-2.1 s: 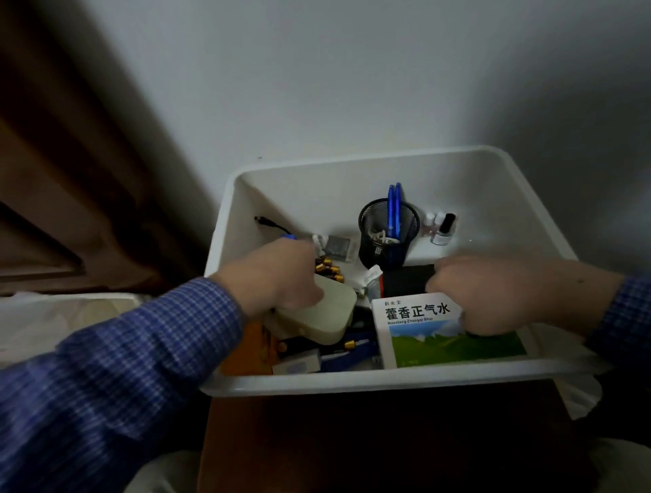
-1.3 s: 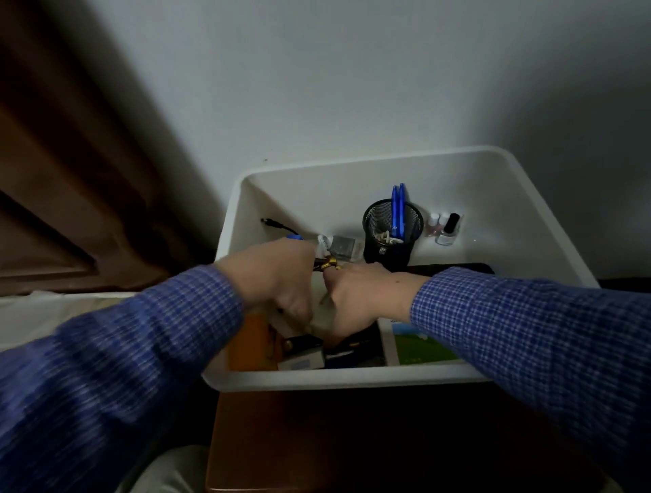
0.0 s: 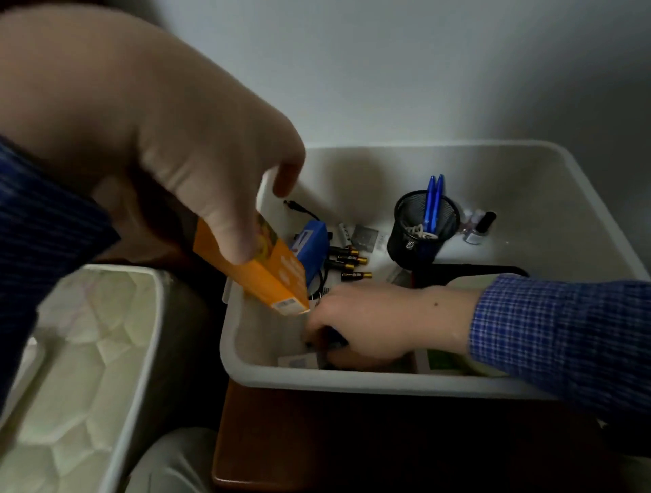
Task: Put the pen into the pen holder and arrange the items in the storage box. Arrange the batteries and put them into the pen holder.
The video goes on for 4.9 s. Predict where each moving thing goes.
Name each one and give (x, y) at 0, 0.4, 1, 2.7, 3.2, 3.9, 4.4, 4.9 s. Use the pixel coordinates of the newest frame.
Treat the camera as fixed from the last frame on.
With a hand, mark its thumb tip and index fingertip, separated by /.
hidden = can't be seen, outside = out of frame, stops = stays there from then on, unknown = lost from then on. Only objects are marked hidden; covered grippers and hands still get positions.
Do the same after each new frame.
orange carton: hidden hidden (501, 307) (507, 334) stops
small blue and white box: (300, 360) (296, 346) (558, 301) hidden hidden hidden hidden hidden
bunch of black and gold batteries: hidden hidden (298, 352) (298, 352) hidden hidden (301, 246) (338, 249)
right hand: (320, 351)/(320, 343) (305, 343)/(313, 343) (545, 276)/(526, 294) (362, 357)/(355, 335) unknown

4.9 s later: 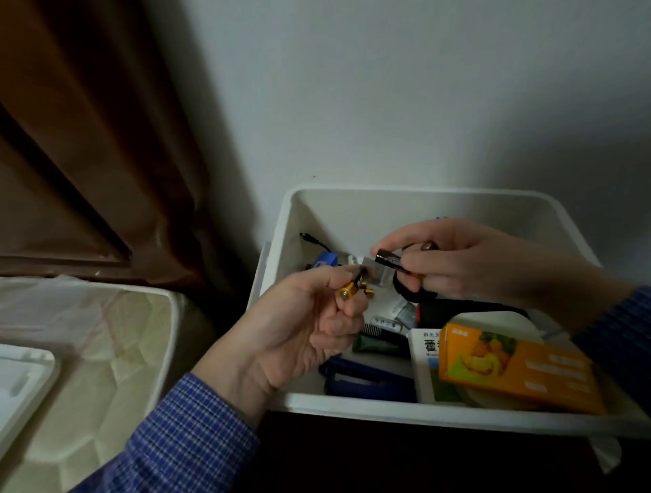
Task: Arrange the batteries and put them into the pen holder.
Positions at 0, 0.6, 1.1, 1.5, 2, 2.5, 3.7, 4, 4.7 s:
bunch of black and gold batteries: (353, 285) (362, 248) (340, 274) (342, 266) (318, 269) (300, 268) (314, 263) (316, 264) (318, 266)
black and gold batteries: (360, 294) (360, 294) (360, 294) (360, 294) (360, 294) hidden (387, 241) (362, 257) (344, 231)
left hand: (357, 281)/(372, 275) (362, 237)/(368, 216) (336, 242)/(342, 243) (339, 242)/(355, 231) (316, 237)/(320, 238) (300, 235)/(311, 236) (296, 233)/(324, 224) (307, 236)/(328, 222) (285, 231)/(335, 218)
right hand: (398, 264)/(371, 262) (401, 246)/(411, 244) (403, 236)/(375, 239) (391, 264)/(360, 233) (388, 197)/(386, 215) (345, 296)/(346, 291) (381, 257)/(357, 269) (345, 266)/(326, 255) (317, 235)/(311, 251)

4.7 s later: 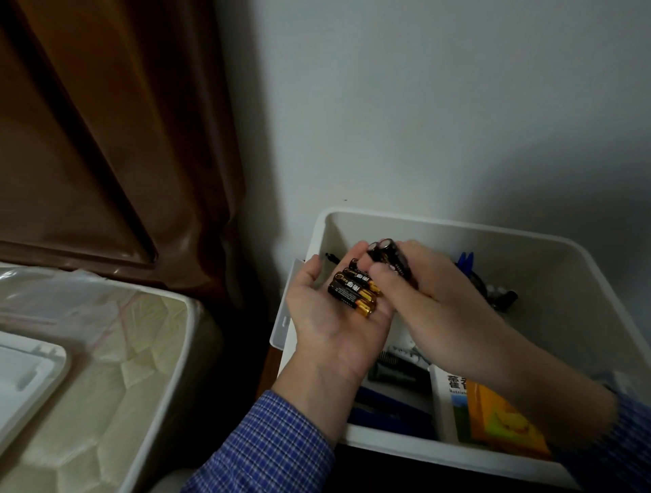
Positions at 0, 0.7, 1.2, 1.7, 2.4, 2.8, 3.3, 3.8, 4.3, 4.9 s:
blue battery pack with cable: hidden hidden (365, 288) (353, 299) (359, 299) (359, 299) (359, 299) (346, 304) (350, 359) (363, 361)
bunch of black and gold batteries: (355, 290) (360, 304) (333, 325) (347, 373) (310, 366) (317, 363) (363, 347) (315, 355) (274, 336) (285, 337)
left hand: (325, 251)/(373, 244) (365, 266)/(373, 277) (341, 278)/(355, 292) (372, 324)/(374, 336) (315, 311)/(340, 323) (326, 318)/(352, 316) (340, 283)/(380, 289) (325, 280)/(329, 308) (275, 260)/(281, 291) (289, 262)/(293, 290)
right hand: (367, 261)/(359, 276) (397, 266)/(401, 271) (393, 293)/(380, 294) (357, 291)/(351, 282) (319, 380)/(294, 365) (321, 358)/(310, 358) (365, 315)/(385, 308) (365, 303)/(332, 284) (364, 358)/(347, 338) (342, 312)/(327, 308)

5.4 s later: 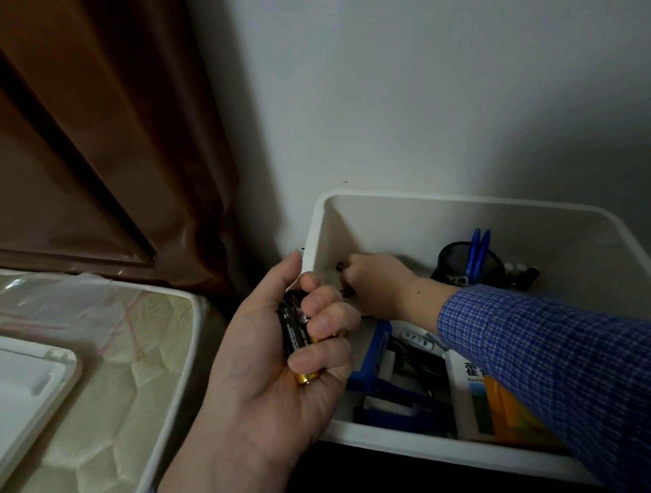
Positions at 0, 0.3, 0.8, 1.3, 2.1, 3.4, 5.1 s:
black mesh pen holder with pens: (469, 266) (469, 266) (469, 266) (469, 266) (469, 266) (467, 281) (446, 253)
bunch of black and gold batteries: (298, 335) (312, 328) (368, 297) (392, 306) (386, 296) (351, 302) (329, 380)
pair of black and gold batteries: (346, 290) (363, 277) (439, 224) (454, 299) hidden hidden hidden
left hand: (301, 252)/(308, 284) (311, 248)/(320, 283) (345, 225)/(377, 259) (359, 236)/(397, 264) (382, 261)/(394, 267) (360, 260)/(361, 270) (340, 305)/(340, 321)
right hand: (350, 288)/(348, 284) (353, 266)/(349, 269) (427, 259)/(426, 239) (424, 318)/(438, 300) (389, 321)/(401, 330) (477, 293)/(479, 290) (334, 262)/(334, 262)

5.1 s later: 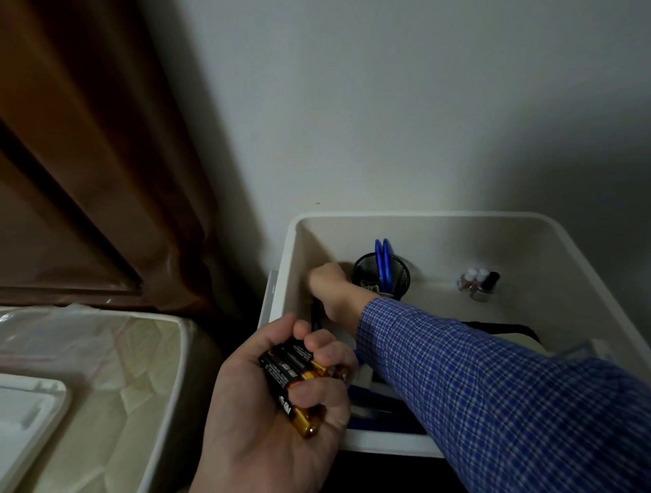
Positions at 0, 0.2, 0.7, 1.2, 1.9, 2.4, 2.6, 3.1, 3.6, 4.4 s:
bunch of black and gold batteries: (293, 381) (294, 377) (319, 397) (427, 466) (441, 334) (434, 294) (424, 287) (435, 298) (448, 267) hidden
white battery: hidden hidden (378, 303) (463, 418) hidden hidden hidden hidden hidden hidden
left hand: (301, 316)/(302, 329) (306, 315)/(307, 327) (318, 320)/(328, 347) (447, 394)/(471, 387) (462, 285)/(488, 283) (449, 265)/(470, 252) (443, 272)/(485, 271) (437, 273)/(476, 285) (430, 265)/(460, 284) (418, 327)/(410, 339)
right hand: (314, 278)/(315, 278) (313, 282)/(312, 284) (355, 269)/(357, 271) (439, 426)/(461, 439) (453, 387)/(421, 305) (425, 309)/(412, 280) (421, 295)/(412, 282) (421, 306)/(413, 284) (421, 266)/(425, 261) (409, 288)/(411, 280)

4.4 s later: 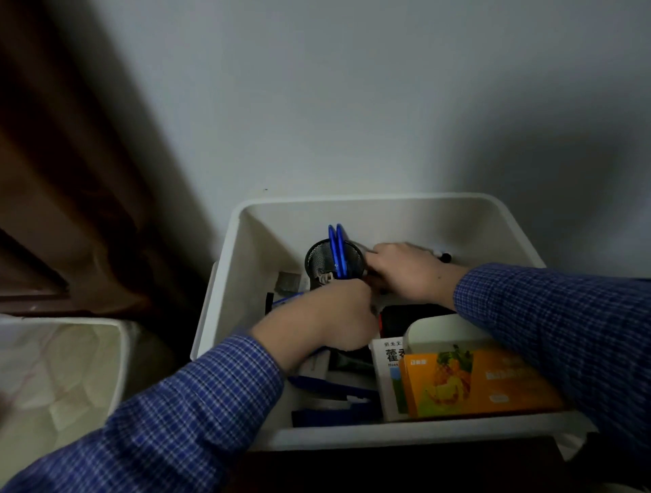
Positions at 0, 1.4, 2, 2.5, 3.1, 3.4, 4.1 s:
black mesh pen holder with pens: (335, 265) (335, 265) (335, 265) (329, 268) (320, 270) stops
left hand: (368, 315)/(359, 328) (378, 315)/(373, 341) (375, 304)/(381, 317) (379, 298)/(381, 297) (374, 284)/(375, 280) (378, 291)/(380, 286) (382, 293)/(385, 285)
right hand: (364, 275)/(367, 267) (377, 287)/(374, 281) (384, 285)/(373, 282) (386, 284)/(378, 282) (386, 280)/(376, 278) (388, 281)/(376, 271) (389, 285)/(380, 262)

